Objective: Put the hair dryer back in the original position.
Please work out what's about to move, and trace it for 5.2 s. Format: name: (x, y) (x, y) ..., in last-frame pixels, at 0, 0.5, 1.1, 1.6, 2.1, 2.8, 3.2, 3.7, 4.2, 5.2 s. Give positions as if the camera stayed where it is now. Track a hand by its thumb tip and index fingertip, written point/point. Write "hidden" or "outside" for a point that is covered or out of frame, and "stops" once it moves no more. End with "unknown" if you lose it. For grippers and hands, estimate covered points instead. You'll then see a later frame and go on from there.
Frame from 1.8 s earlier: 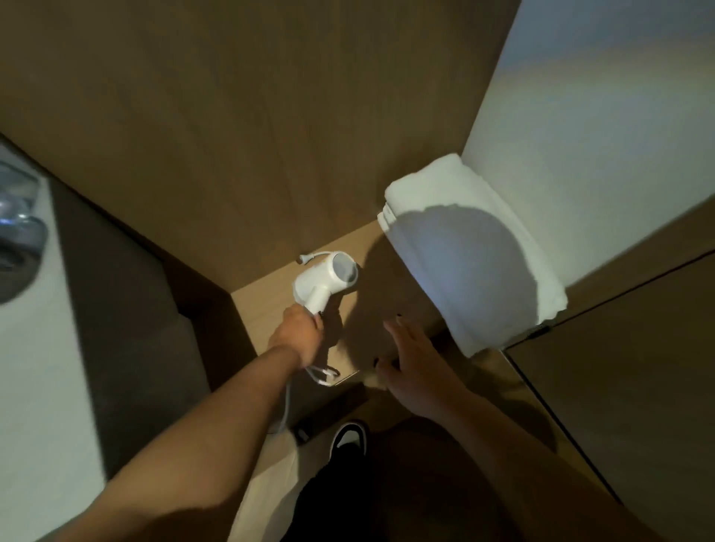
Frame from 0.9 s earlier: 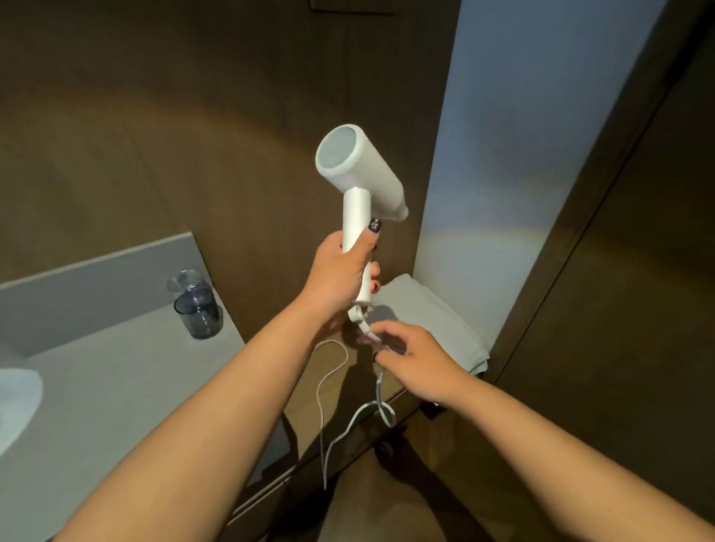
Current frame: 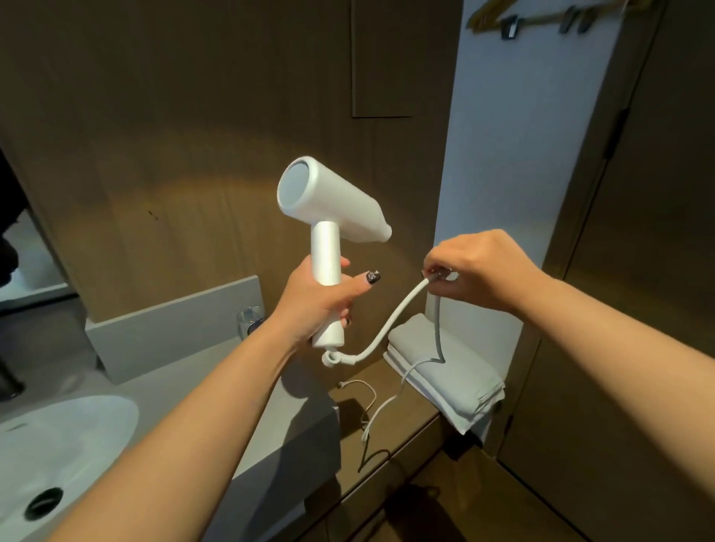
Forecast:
white hair dryer with cord: (328, 220) (329, 244) (389, 241) (368, 241) (362, 241) (404, 262) (416, 260) (405, 216) (355, 172) (322, 215)
left hand: (371, 273)/(349, 260) (377, 291)/(352, 281) (432, 295)/(401, 281) (395, 295)/(392, 282) (397, 290)/(387, 275) (418, 322)/(419, 306) (438, 312)/(439, 294) (433, 253)/(431, 243) (381, 196)/(390, 198) (364, 248)/(345, 245)
right hand: (430, 278)/(434, 279) (467, 215)/(478, 214) (428, 223)/(439, 228) (470, 254)/(495, 261) (428, 205)/(441, 237) (423, 213)/(415, 226) (466, 253)/(455, 270) (440, 313)/(403, 337) (393, 305)/(356, 328) (402, 204)/(407, 218)

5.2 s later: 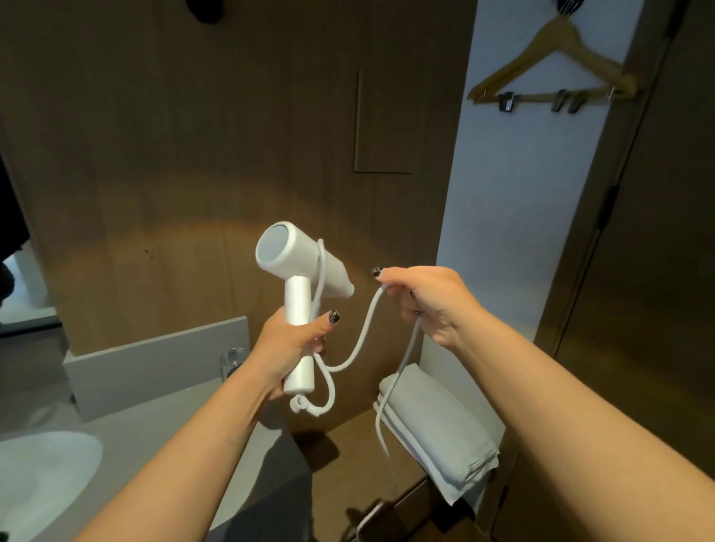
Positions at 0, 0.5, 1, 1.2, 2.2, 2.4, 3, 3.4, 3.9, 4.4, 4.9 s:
white hair dryer with cord: (299, 276) (328, 291) (346, 302) (338, 299) (291, 279) (324, 291) (401, 292) (388, 296) (330, 294) (283, 321) (335, 367)
left hand: (337, 313)/(322, 306) (366, 343)/(346, 327) (369, 352)/(365, 341) (362, 345)/(357, 335) (327, 326)/(325, 304) (359, 350)/(344, 321) (439, 378)/(410, 346) (419, 367)/(410, 341) (355, 320)/(359, 315) (326, 367)/(314, 351) (379, 448)/(371, 406)
right hand: (376, 274)/(380, 289) (343, 271)/(339, 254) (337, 276)/(330, 266) (371, 261)/(364, 247) (399, 319)/(418, 346) (383, 294)/(401, 321) (430, 283)/(453, 307) (443, 277)/(435, 296) (387, 393)/(380, 429) (378, 374)/(388, 359) (348, 364)/(363, 317)

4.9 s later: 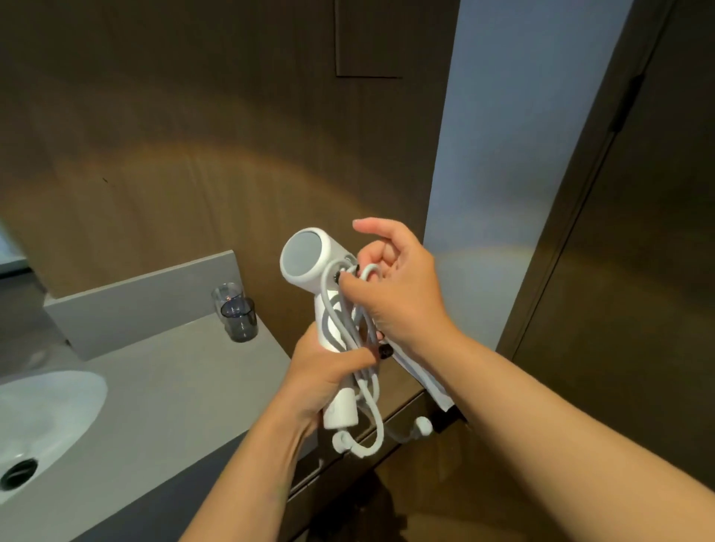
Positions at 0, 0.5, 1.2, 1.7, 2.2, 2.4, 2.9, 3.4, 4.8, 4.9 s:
white hair dryer with cord: (324, 288) (335, 311) (348, 350) (357, 389) (351, 423) (350, 437) (343, 469) outside outside outside
left hand: (375, 365)/(365, 325) (378, 370)/(365, 348) (374, 394)/(376, 377) (398, 427)/(384, 412) (388, 456)/(378, 433) (387, 468)/(382, 443) (371, 501)/(366, 492) outside unknown
right hand: (337, 281)/(351, 229) (407, 267)/(406, 249) (411, 444)/(407, 439) (444, 428)/(446, 398) (419, 459)/(419, 441) (413, 478)/(414, 466) (387, 456)/(387, 445) (319, 529)/(323, 536) outside outside

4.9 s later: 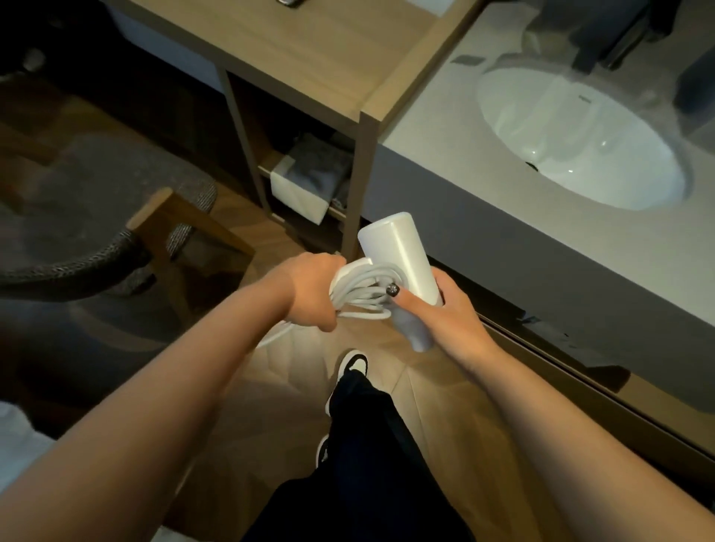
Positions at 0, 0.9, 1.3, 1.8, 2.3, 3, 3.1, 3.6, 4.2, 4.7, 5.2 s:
white hair dryer with cord: (385, 272) (273, 32) outside outside outside outside outside outside outside outside outside
left hand: (333, 328)/(343, 289) (212, 71)/(249, 57) outside outside outside outside outside outside outside outside outside
right hand: (393, 291)/(408, 265) (267, 52)/(297, 38) outside outside outside outside outside outside outside outside outside

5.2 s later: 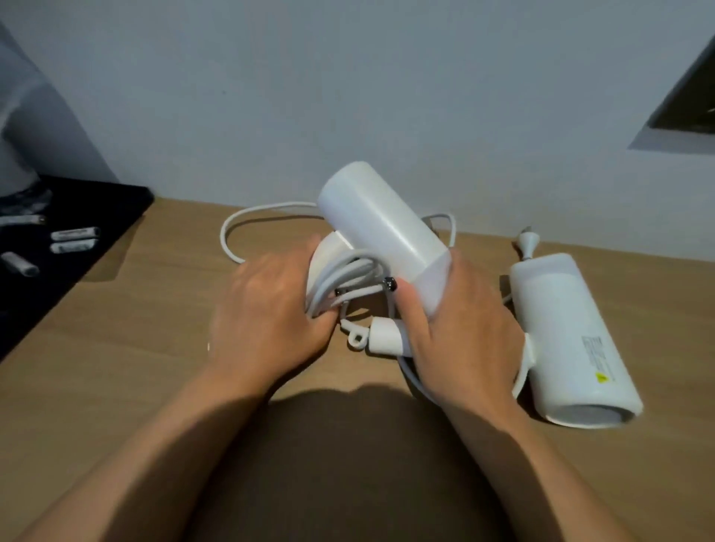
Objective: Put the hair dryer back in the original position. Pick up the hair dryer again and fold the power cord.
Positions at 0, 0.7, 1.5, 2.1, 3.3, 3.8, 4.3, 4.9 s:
white hair dryer with cord: (371, 240) (364, 272) (364, 272) (364, 272) (371, 287) (355, 301) (309, 431) (309, 431)
white folding hair dryer with cord: (559, 344) (559, 344) (559, 344) (559, 344) (663, 374) hidden hidden hidden
left hand: (331, 301)/(323, 245) (306, 419)/(304, 340) outside/(263, 463) (326, 432)/(235, 342) (361, 320)/(366, 305) (338, 336)/(326, 317) (161, 523)/outside unknown
right hand: (397, 279)/(438, 257) (395, 465)/(459, 398) outside/(430, 516) (560, 497)/(548, 449) (567, 322)/(577, 310) (620, 354)/(713, 339) unknown

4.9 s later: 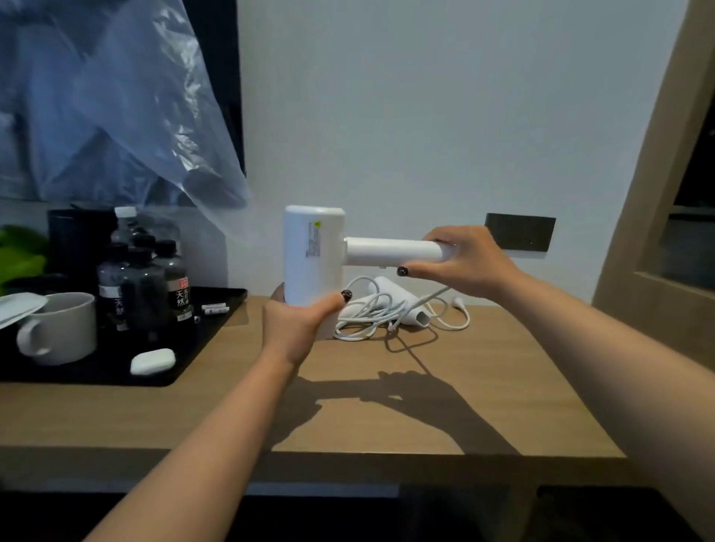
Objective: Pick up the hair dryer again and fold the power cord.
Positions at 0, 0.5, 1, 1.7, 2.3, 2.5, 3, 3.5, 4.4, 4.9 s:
white folding hair dryer with cord: (326, 255) (352, 282) (354, 287) (374, 302) (370, 292) (361, 284) (357, 292) (389, 296) (337, 262) (324, 248)
left hand: (349, 301)/(324, 283) (365, 306)/(352, 311) (360, 317)/(354, 302) (378, 330)/(366, 315) (374, 320)/(362, 309) (374, 309)/(370, 304) (374, 303)/(363, 299) (371, 282)/(373, 277) (309, 269)/(329, 276) (303, 262)/(327, 263)
right hand: (404, 267)/(417, 254) (422, 280)/(434, 266) (422, 304)/(427, 298) (430, 333)/(420, 339) (429, 308)/(437, 327) (415, 299)/(418, 318) (402, 301)/(403, 326) (421, 287)/(425, 296) (393, 289)/(390, 295) (410, 221)/(412, 234)

